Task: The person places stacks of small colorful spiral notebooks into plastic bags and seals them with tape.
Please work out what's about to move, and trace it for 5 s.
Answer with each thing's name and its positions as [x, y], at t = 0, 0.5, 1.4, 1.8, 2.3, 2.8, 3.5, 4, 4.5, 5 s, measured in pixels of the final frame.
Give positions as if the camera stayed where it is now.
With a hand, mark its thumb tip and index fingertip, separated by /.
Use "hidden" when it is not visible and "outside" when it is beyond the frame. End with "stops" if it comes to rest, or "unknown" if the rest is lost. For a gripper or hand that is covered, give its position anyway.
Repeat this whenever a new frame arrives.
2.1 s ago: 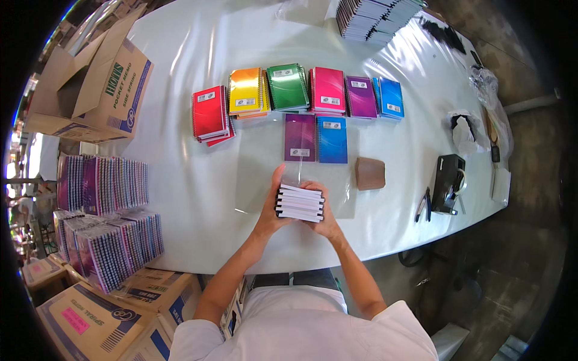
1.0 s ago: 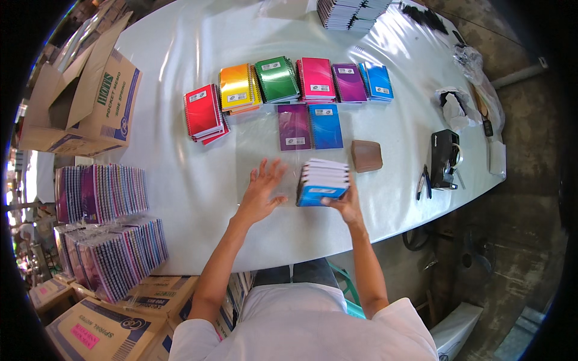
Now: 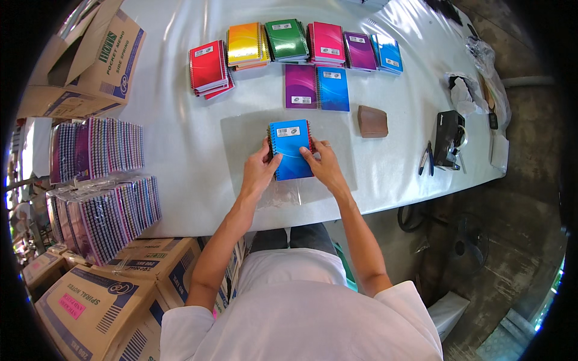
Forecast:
clear plastic wrapper: [288, 162] [288, 162] [288, 162] [289, 161] [310, 162] [297, 147] [292, 163] [281, 167] [288, 165] [281, 160]
left hand: [279, 155]/[271, 137] [264, 164]/[260, 141] [253, 172]/[255, 155] [247, 169]/[251, 150] [292, 153]/[269, 127] [287, 153]/[274, 128] [283, 151]/[264, 130] [240, 202]/[223, 185] [277, 210]/[275, 180] [253, 150]/[231, 126]
right hand: [301, 148]/[307, 138] [316, 155]/[313, 148] [347, 165]/[358, 164] [347, 168]/[353, 167] [289, 178]/[287, 174] [303, 116]/[297, 106] [305, 239]/[294, 228] [292, 169]/[287, 162] [279, 165]/[283, 163] [280, 168]/[288, 166]

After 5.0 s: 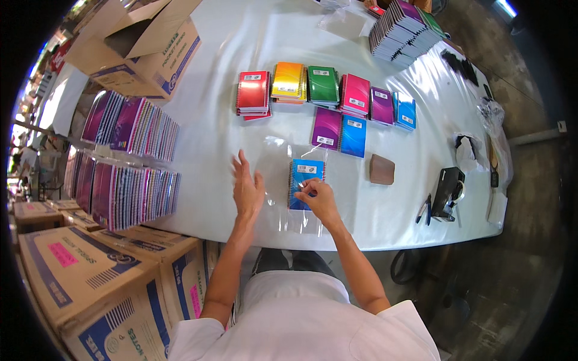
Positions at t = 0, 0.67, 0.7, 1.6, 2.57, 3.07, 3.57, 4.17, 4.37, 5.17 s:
left hand: [277, 174]/[264, 149] [300, 178]/[312, 179] [301, 178]/[314, 179] [300, 173]/[339, 150] [317, 182]/[350, 145] [295, 180]/[330, 142] [301, 179]/[334, 143] [298, 165]/[288, 136] [296, 188]/[287, 169] [298, 203]/[306, 190]
right hand: [297, 195]/[304, 195] [320, 203]/[310, 193] [319, 205]/[307, 195] [452, 219]/[452, 221] [464, 247]/[467, 250] [437, 236]/[440, 241] [306, 193]/[316, 188] [312, 189]/[326, 177] [309, 192]/[325, 174] [312, 209]/[322, 193]

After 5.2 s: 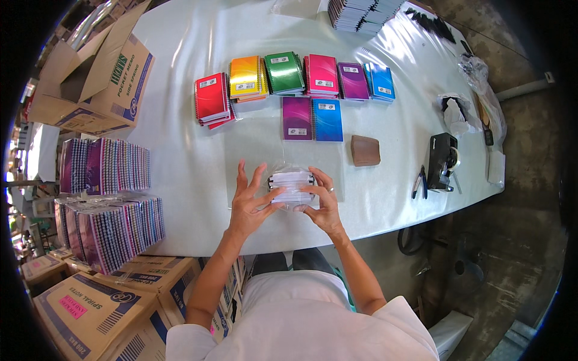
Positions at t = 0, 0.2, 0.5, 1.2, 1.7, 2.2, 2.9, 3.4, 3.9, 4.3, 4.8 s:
stack of spiral notebooks with blue cover: [292, 188] [290, 183] [290, 182] [289, 184] [291, 184] [293, 185] [294, 186] [291, 186] [297, 180] [312, 180] [313, 181]
clear plastic wrapper: [292, 188] [290, 185] [290, 182] [289, 184] [294, 185] [295, 186] [294, 186] [291, 186] [295, 182] [312, 180] [313, 181]
left hand: [279, 205]/[283, 192] [282, 202]/[288, 189] [285, 186]/[290, 164] [269, 202]/[286, 177] [260, 200]/[281, 177] [264, 199]/[286, 177] [276, 201]/[292, 177] [295, 175]/[300, 144] [231, 186]/[212, 143] [309, 201]/[302, 146] [275, 196]/[268, 162]
right hand: [295, 209]/[301, 191] [297, 203]/[301, 192] [299, 188]/[302, 171] [338, 181]/[332, 173] [450, 183]/[446, 183] [443, 199]/[445, 205] [293, 200]/[293, 210] [279, 213]/[290, 216] [303, 188]/[291, 163] [323, 206]/[326, 161] [329, 168]/[325, 149]

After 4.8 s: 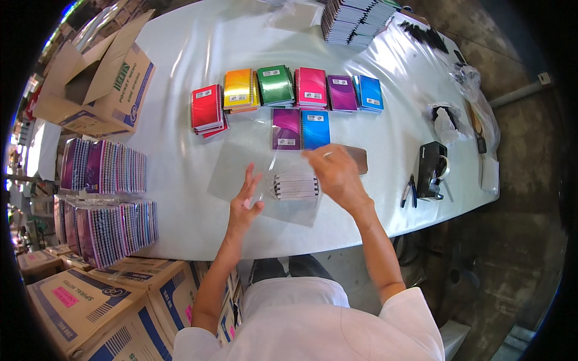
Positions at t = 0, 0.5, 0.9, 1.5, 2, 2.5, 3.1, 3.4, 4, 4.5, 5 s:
left hand: [260, 201]/[256, 170] [280, 215]/[277, 189] [284, 211]/[293, 187] [290, 200]/[295, 185] [284, 207]/[291, 186] [288, 191]/[294, 172] [287, 200]/[298, 178] [277, 204]/[295, 181] [275, 200]/[296, 179] [282, 201]/[300, 180] [302, 199]/[306, 163]
right hand: [312, 174]/[308, 156] [291, 215]/[283, 188] [324, 198]/[328, 184] [304, 201]/[302, 184] [324, 199]/[322, 182] [303, 190]/[304, 181] [304, 188]/[295, 182] [406, 181]/[408, 175] [436, 208]/[435, 205] [306, 193]/[306, 203] [299, 201]/[300, 208]

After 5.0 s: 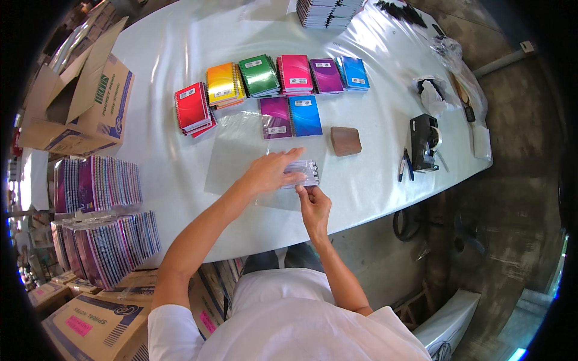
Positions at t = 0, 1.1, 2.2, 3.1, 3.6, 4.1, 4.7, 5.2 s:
stack of spiral notebooks with blue cover: [299, 174] [83, 182] hidden hidden hidden hidden hidden hidden
clear plastic wrapper: [299, 174] [83, 182] hidden hidden hidden hidden hidden hidden
pink spiral notebook: [295, 72] [295, 72] [295, 72] [254, 117] [235, 107] [213, 129] [192, 136] [194, 140]
green spiral notebook: [258, 74] [258, 74] [258, 74] [258, 74] [232, 132] [208, 151] [194, 178] [196, 183]
yellow spiral notebook: [222, 83] [222, 83] [222, 83] [222, 83] [222, 83] [221, 108] [197, 158] [200, 163]
red spiral notebook: [191, 106] [191, 106] [191, 106] [191, 106] [191, 106] [191, 106] [206, 101] [204, 98]
left hand: [301, 184]/[299, 149] [205, 272]/[202, 257] [306, 91]/[317, 98] [249, 117]/[252, 113] [216, 128]/[227, 124] [188, 150]/[204, 143] [185, 160]/[192, 153] [184, 166]/[195, 157]
right hand: [298, 187]/[299, 195] [81, 174]/[97, 175] [339, 94]/[334, 88] [269, 82]/[280, 80] [249, 109]/[259, 111] [230, 104]/[237, 108] [219, 103]/[232, 106] [215, 107]/[225, 110]

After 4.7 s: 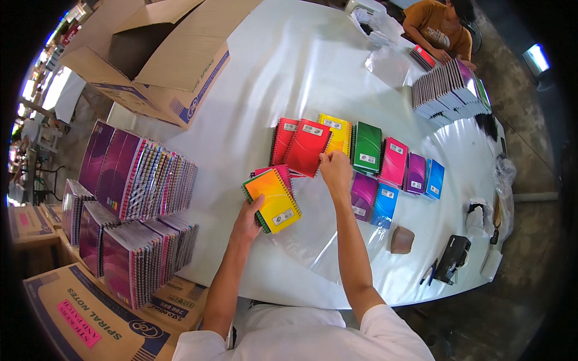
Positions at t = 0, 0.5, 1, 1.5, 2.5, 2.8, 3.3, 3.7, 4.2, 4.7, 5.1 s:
pink spiral notebook: [274, 172] [276, 179] [363, 183] hidden hidden hidden hidden hidden hidden hidden hidden
yellow spiral notebook: [273, 200] [275, 209] [363, 222] [371, 223] [328, 219] [316, 214] hidden hidden hidden hidden hidden
red spiral notebook: [307, 147] [312, 148] [347, 202] [333, 204] [279, 201] [263, 196] [264, 193] [265, 188] [271, 194] [258, 197] [253, 197]
pink spiral notebook: [394, 162] [394, 162] [395, 160] [354, 219] [315, 191] [286, 181] [316, 229] hidden hidden hidden hidden
green spiral notebook: [367, 147] [367, 147] [367, 147] [367, 147] [303, 220] [291, 215] [293, 215] [296, 219] [299, 228] [280, 235] [277, 235]
yellow spiral notebook: [336, 133] [336, 133] [336, 133] [336, 133] [326, 137] [335, 150] [300, 169] [292, 175] [301, 189] [286, 207] [286, 209]
left hand: [259, 197]/[265, 188] [258, 205]/[268, 195] [341, 205]/[341, 191] [330, 208]/[341, 200] [287, 214]/[300, 206] [275, 209]/[287, 198] [276, 210]/[288, 196] [280, 202]/[287, 187] [287, 213]/[295, 194] [265, 212]/[280, 196] [266, 214]/[276, 195]
right hand: [316, 154]/[326, 162] [315, 160]/[321, 167] [398, 166]/[404, 171] [358, 194]/[353, 186] [328, 140]/[346, 133] [346, 145]/[344, 137] [307, 144]/[316, 145] [305, 181]/[291, 166] [305, 187]/[301, 175] [318, 203]/[297, 200] [313, 153]/[317, 145]

